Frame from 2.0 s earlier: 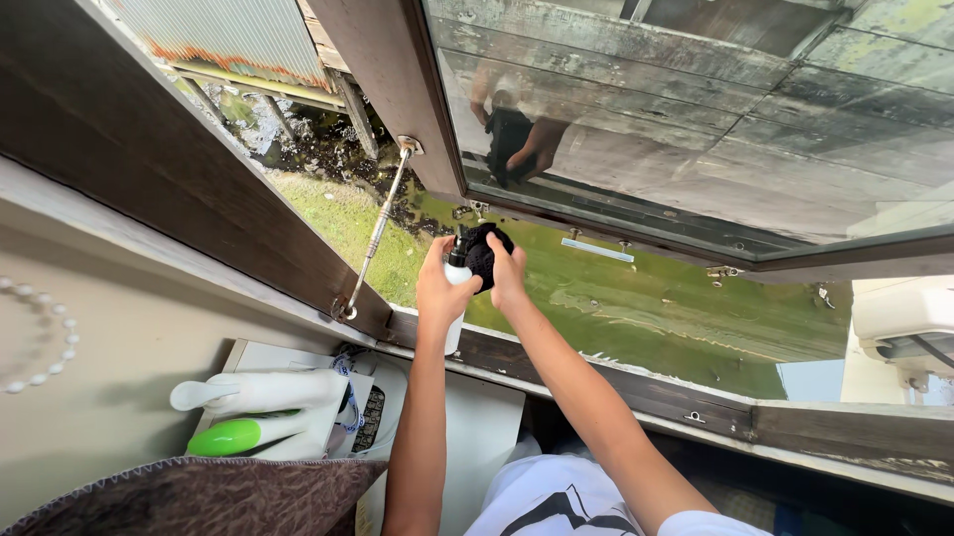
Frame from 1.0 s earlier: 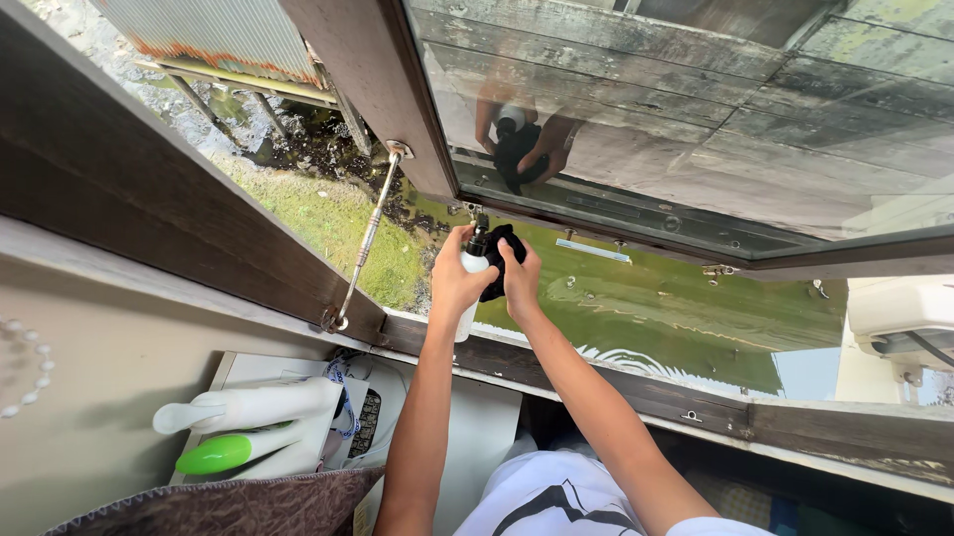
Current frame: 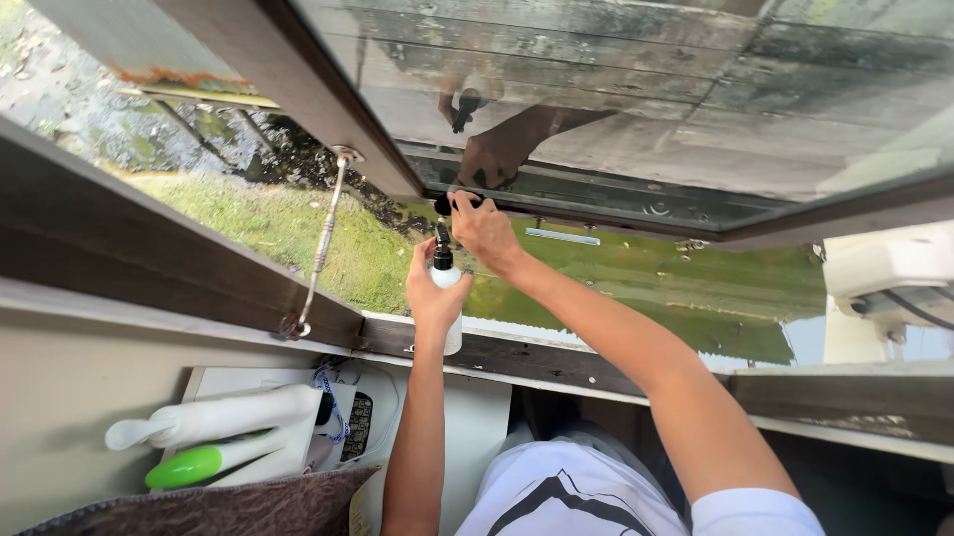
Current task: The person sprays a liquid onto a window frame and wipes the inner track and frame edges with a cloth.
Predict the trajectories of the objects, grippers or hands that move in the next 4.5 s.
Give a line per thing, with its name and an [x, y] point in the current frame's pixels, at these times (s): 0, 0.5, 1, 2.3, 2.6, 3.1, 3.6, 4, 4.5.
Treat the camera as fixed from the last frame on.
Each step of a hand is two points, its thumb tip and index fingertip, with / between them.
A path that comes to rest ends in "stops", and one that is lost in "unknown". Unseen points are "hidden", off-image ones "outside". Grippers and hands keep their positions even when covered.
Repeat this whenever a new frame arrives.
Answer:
white spray bottle with black nozzle: [446, 283] [517, 283] [520, 275] [624, 276] [628, 275] [547, 299] [460, 329] [441, 325] [475, 314]
black cloth: [455, 204] [568, 257] [583, 261] [654, 267] [653, 273] [580, 274] [461, 274] [419, 266] [461, 277]
left hand: [467, 273]/[438, 241] [537, 283]/[519, 243] [540, 271]/[520, 237] [651, 285]/[646, 237] [655, 281]/[648, 243] [573, 296]/[554, 256] [477, 311]/[451, 283] [454, 305]/[429, 282] [493, 303]/[471, 265]
right hand: [468, 209]/[467, 201] [588, 249]/[585, 219] [592, 244]/[609, 220] [668, 259]/[688, 219] [670, 261]/[692, 227] [580, 259]/[597, 219] [465, 271]/[459, 248] [434, 249]/[429, 238] [473, 284]/[471, 254]

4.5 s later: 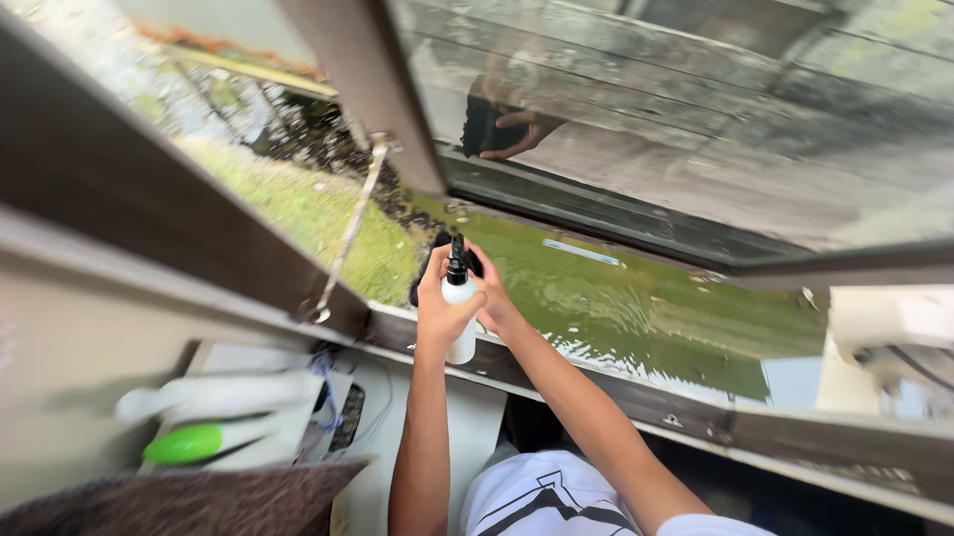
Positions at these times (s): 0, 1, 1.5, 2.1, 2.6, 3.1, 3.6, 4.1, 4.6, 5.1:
white spray bottle with black nozzle: [459, 298] [651, 297] [655, 292] [633, 290] [652, 287] [666, 291] [663, 283] [667, 297] [697, 318] [678, 323]
black cloth: [444, 261] [680, 321] [691, 280] [666, 269] [680, 277] [694, 281] [703, 277] [665, 292] [711, 305] [713, 283]
left hand: [479, 290]/[464, 248] [664, 314]/[691, 280] [665, 304]/[678, 263] [644, 302]/[656, 260] [661, 303]/[685, 262] [676, 308]/[703, 266] [672, 300]/[696, 257] [677, 311]/[699, 270] [712, 329]/[735, 297] [689, 333]/[702, 286]
right hand: [456, 270]/[458, 241] [674, 310]/[687, 309] [716, 277]/[712, 275] [690, 267]/[692, 267] [700, 270]/[701, 272] [710, 278]/[712, 277] [729, 274]/[733, 269] [682, 284]/[685, 287] [714, 302]/[719, 301] [752, 287]/[754, 286]

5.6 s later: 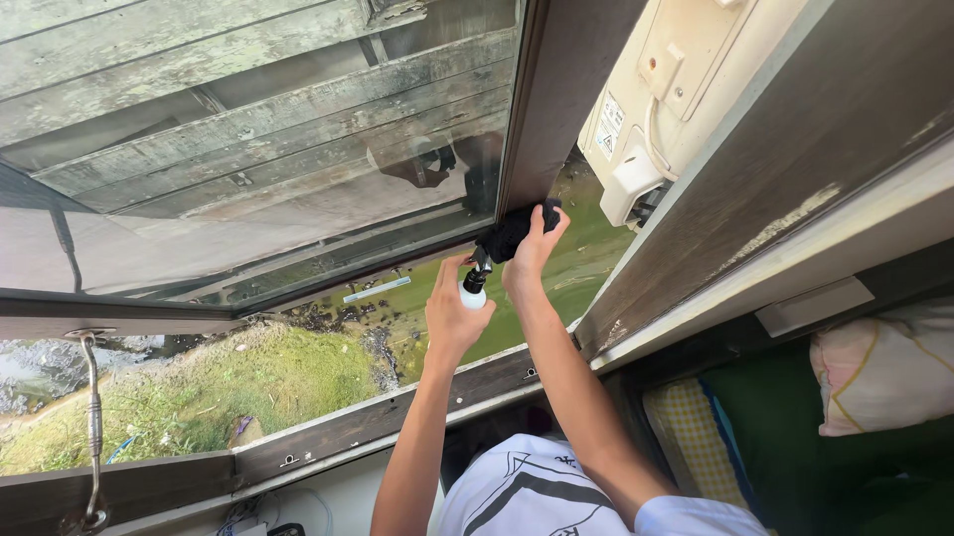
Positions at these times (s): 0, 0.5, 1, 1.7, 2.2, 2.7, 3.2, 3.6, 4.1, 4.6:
white spray bottle with black nozzle: [470, 298] [480, 298] [497, 273] [460, 286] [483, 285] [509, 254] [463, 279] [465, 278] [469, 277] [481, 286]
black cloth: [513, 231] [519, 225] [528, 227] [512, 222] [525, 215] [557, 236] [549, 205] [540, 209] [544, 205] [552, 195]
left hand: [488, 299]/[469, 258] [497, 301]/[482, 256] [515, 277]/[505, 234] [478, 290]/[458, 242] [500, 288]/[488, 239] [523, 260]/[518, 209] [485, 281]/[462, 233] [487, 280]/[463, 229] [493, 282]/[470, 231] [502, 287]/[487, 235]
right hand: [541, 213]/[546, 209] [542, 209]/[550, 206] [536, 215]/[537, 214] [550, 199]/[552, 195] [538, 209]/[548, 201] [542, 242]/[561, 227] [507, 221]/[532, 199] [492, 223]/[519, 200] [498, 217]/[525, 192] [512, 211]/[544, 184]

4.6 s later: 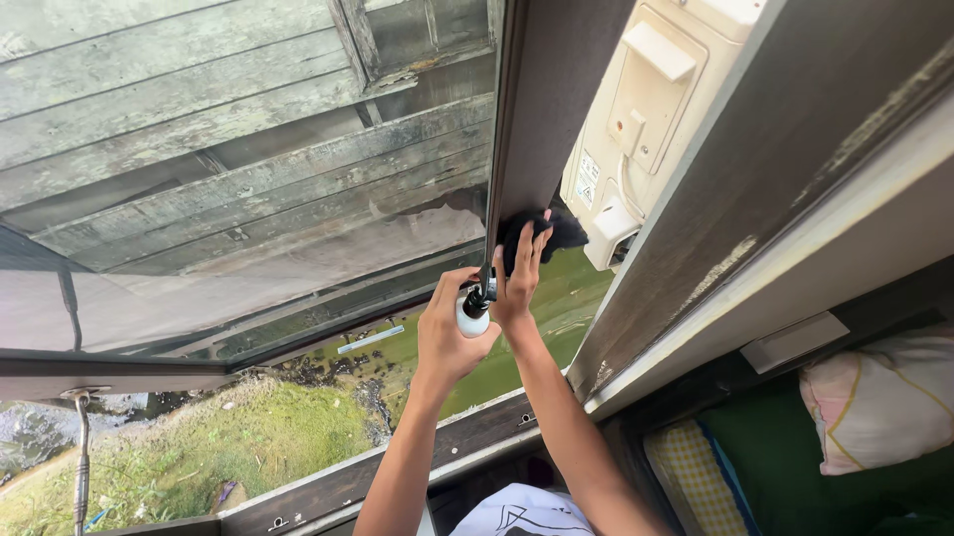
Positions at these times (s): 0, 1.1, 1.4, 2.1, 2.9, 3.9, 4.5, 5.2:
white spray bottle with black nozzle: [471, 319] [457, 312] [465, 316] [477, 316] [493, 307] [458, 315] [480, 315] [504, 295]
black cloth: [537, 235] [541, 234] [549, 223] [529, 270] [539, 279] [538, 205] [543, 218] [545, 245]
left hand: [491, 320]/[475, 272] [480, 313]/[456, 266] [487, 316]/[468, 266] [496, 315]/[480, 265] [510, 312]/[500, 258] [483, 314]/[456, 262] [502, 320]/[491, 255] [539, 284]/[530, 237]
right hand: [501, 250]/[529, 225] [498, 251]/[520, 227] [515, 237]/[543, 212] [497, 288]/[517, 257] [524, 280]/[541, 264] [492, 229]/[512, 202] [498, 241]/[516, 217] [487, 277]/[505, 254]

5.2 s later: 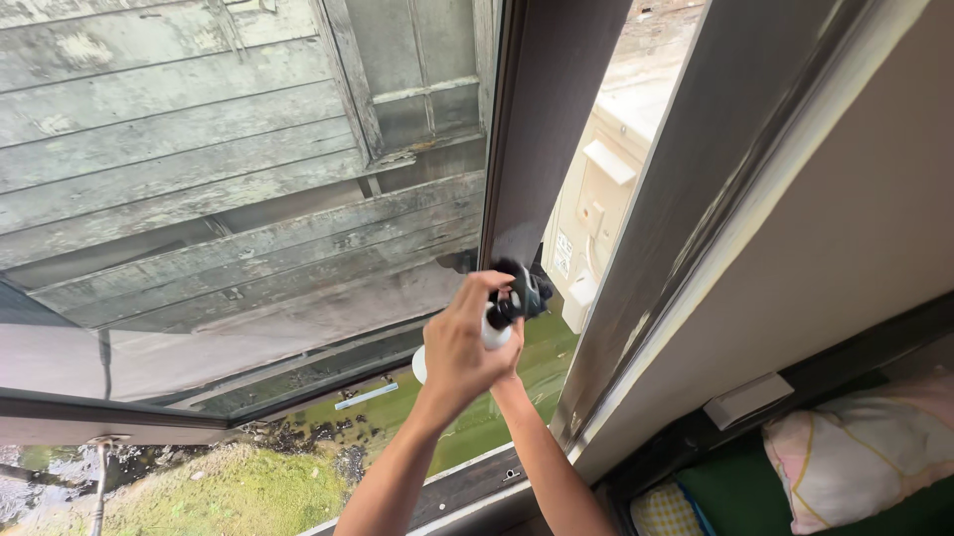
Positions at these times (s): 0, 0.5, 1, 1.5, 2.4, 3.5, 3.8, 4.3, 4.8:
white spray bottle with black nozzle: [487, 331] [462, 352] [473, 344] [482, 344] [474, 334] [500, 321] [519, 289] [495, 316] [508, 317]
black cloth: [526, 289] [533, 265] [542, 252] [541, 249] [547, 255] [557, 253] [579, 256] [588, 176] [596, 171]
left hand: [517, 321]/[507, 281] [490, 353]/[461, 299] [497, 346]/[478, 283] [509, 348]/[490, 282] [501, 337]/[477, 273] [531, 326]/[513, 254] [551, 296]/[539, 233] [527, 321]/[499, 241] [541, 322]/[514, 242]
right hand: [475, 319]/[491, 297] [493, 283]/[517, 261] [495, 269]/[524, 246] [493, 278]/[506, 255] [500, 269]/[520, 242] [510, 268]/[523, 250] [503, 280]/[522, 256] [534, 201]/[566, 161] [547, 192]/[586, 152]

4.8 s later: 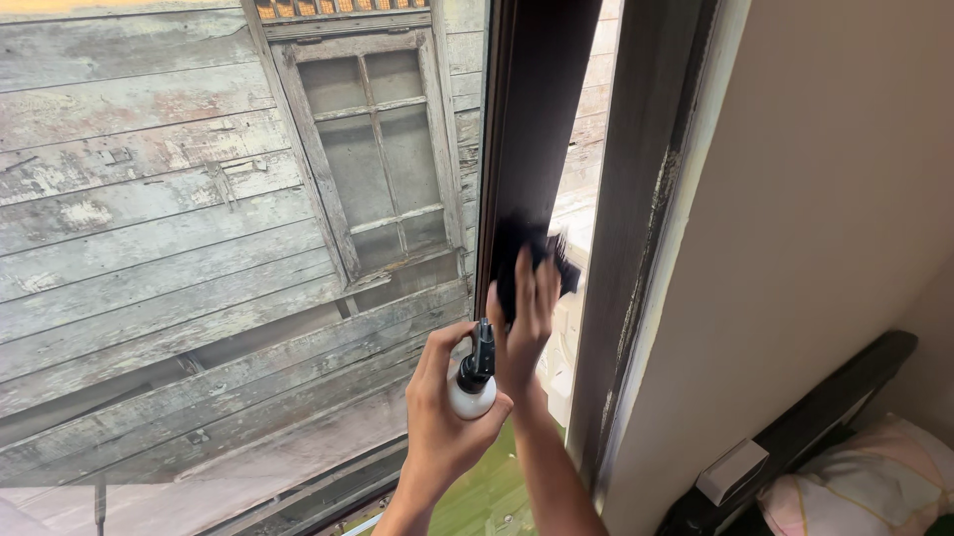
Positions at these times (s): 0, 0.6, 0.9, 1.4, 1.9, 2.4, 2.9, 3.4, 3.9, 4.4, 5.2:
white spray bottle with black nozzle: [471, 392] [485, 343] [472, 338] [452, 344] [456, 329] [502, 265] [445, 264] [444, 270] [490, 247] [473, 137] [447, 150]
black cloth: [531, 265] [535, 284] [538, 289] [538, 241] [540, 208] [547, 264] [556, 98] [559, 124] [543, 126] [575, 96] [562, 14]
left hand: [500, 393]/[470, 327] [514, 335]/[491, 280] [504, 337]/[474, 269] [482, 351]/[454, 276] [491, 337]/[461, 258] [533, 273]/[518, 198] [497, 272]/[441, 173] [493, 280]/[445, 180] [524, 267]/[510, 160] [527, 164]/[503, 12] [501, 180]/[459, 39]
right hand: [495, 283]/[521, 252] [481, 292]/[492, 267] [475, 298]/[508, 264] [490, 246]/[516, 202] [491, 219]/[523, 170] [469, 291]/[503, 254] [496, 121]/[539, 43] [493, 128]/[550, 51] [477, 141]/[538, 72] [472, 111]/[536, 22] [492, 37]/outside

